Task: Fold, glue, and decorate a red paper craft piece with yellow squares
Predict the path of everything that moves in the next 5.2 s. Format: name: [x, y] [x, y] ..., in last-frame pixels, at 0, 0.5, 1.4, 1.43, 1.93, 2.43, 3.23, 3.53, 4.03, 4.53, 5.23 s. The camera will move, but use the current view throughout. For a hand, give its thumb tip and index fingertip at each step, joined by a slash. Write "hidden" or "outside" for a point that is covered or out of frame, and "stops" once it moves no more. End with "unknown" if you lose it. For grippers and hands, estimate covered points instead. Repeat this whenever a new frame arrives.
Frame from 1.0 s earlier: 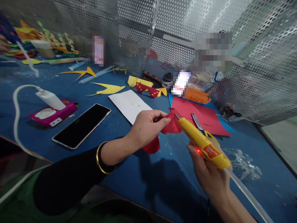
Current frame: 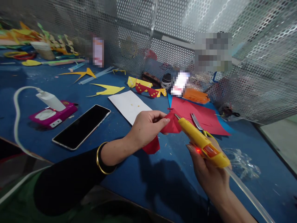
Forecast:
folded red paper craft piece: [168, 127] [167, 127] [167, 126] [167, 126] [159, 119] [158, 117] [135, 91] [120, 96] [124, 100] stops
yellow hot glue gun: [204, 143] [203, 143] [208, 144] [211, 144] [265, 147] [255, 148] [241, 150] stops
left hand: [170, 120]/[172, 122] [170, 119]/[173, 122] [170, 118]/[170, 123] [170, 118]/[170, 122] [170, 110]/[167, 109] [169, 107]/[166, 105] [138, 80]/[137, 80] [122, 82]/[123, 84] [127, 87]/[128, 91] [129, 90]/[130, 93] [129, 89]/[130, 92]
right hand: [189, 144]/[190, 146] [186, 145]/[189, 145] [190, 146]/[189, 144] [192, 145]/[190, 143] [247, 146]/[246, 143] unknown

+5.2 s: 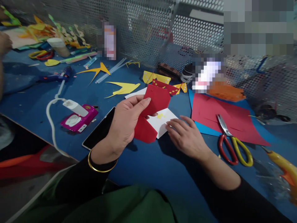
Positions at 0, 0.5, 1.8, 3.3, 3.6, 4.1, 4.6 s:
folded red paper craft piece: [148, 111] [150, 113] [154, 117] [156, 120] [155, 121] [185, 126] [208, 126]
white paper sheet: [157, 120] [162, 132] [165, 137] stops
left hand: [154, 98]/[153, 98] [155, 100]/[154, 101] [159, 104]/[157, 104] [165, 107]/[163, 108] [165, 107]/[163, 107] [200, 116]/[195, 116] [231, 114]/[222, 102]
right hand: [169, 131]/[163, 127] [180, 148]/[172, 145] [170, 132]/[169, 133] [170, 130]/[170, 132] [175, 125]/[175, 128] [228, 125]/[226, 129] [241, 121]/[234, 123]

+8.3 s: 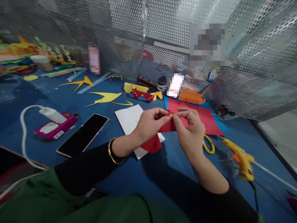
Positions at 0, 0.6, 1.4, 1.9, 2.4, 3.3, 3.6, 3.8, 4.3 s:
folded red paper craft piece: [162, 128] [162, 129] [162, 130] [162, 130] [161, 128] [157, 125] stops
left hand: [172, 117]/[171, 117] [172, 117]/[170, 118] [172, 118]/[170, 119] [171, 118]/[171, 120] [170, 114]/[169, 116] [168, 109]/[163, 115] [167, 107]/[162, 114] stops
right hand: [176, 115]/[175, 118] [177, 115]/[177, 114] [175, 116]/[177, 113] [175, 116]/[177, 113] [179, 113]/[183, 109] [168, 118]/[171, 113] stops

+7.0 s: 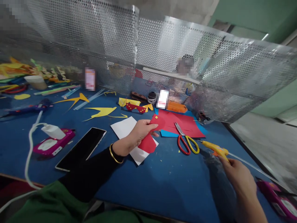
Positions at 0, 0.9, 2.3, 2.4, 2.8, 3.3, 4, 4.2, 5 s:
folded red paper craft piece: [151, 133] [152, 134] [155, 136] stops
yellow hot glue gun: [217, 151] [243, 152] [183, 148] stops
small yellow paper square: [156, 117] [156, 118] [161, 122] stops
left hand: [158, 125]/[159, 126] [158, 126]/[160, 126] [162, 130]/[163, 131] stops
right hand: [218, 155]/[222, 164] [232, 158]/[229, 156] [174, 148]/[174, 142] stops

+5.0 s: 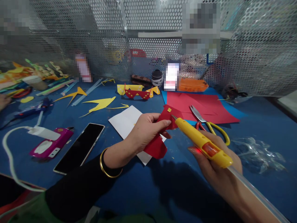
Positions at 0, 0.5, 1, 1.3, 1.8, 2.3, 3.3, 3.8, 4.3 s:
folded red paper craft piece: [161, 131] [161, 131] [161, 131] [161, 131] [161, 131] [160, 131] [150, 121] [145, 117] [138, 111]
yellow hot glue gun: [205, 144] [204, 144] [205, 145] [206, 143] [212, 144] [244, 151] [262, 148] [267, 147] [270, 154]
small yellow paper square: [169, 110] [169, 109] [169, 111] [169, 110] [169, 110] [168, 110] [157, 97] [149, 94] [139, 88]
left hand: [172, 121]/[175, 123] [172, 121]/[174, 122] [172, 122]/[175, 124] [172, 121]/[174, 123] [172, 121]/[174, 124] [171, 121]/[172, 123] [163, 110]/[161, 108] [156, 106]/[155, 105] [145, 100]/[148, 99]
right hand: [189, 147]/[191, 134] [190, 147]/[192, 135] [190, 146]/[192, 135] [190, 144]/[193, 133] [194, 147]/[195, 137] [217, 150]/[209, 138] unknown

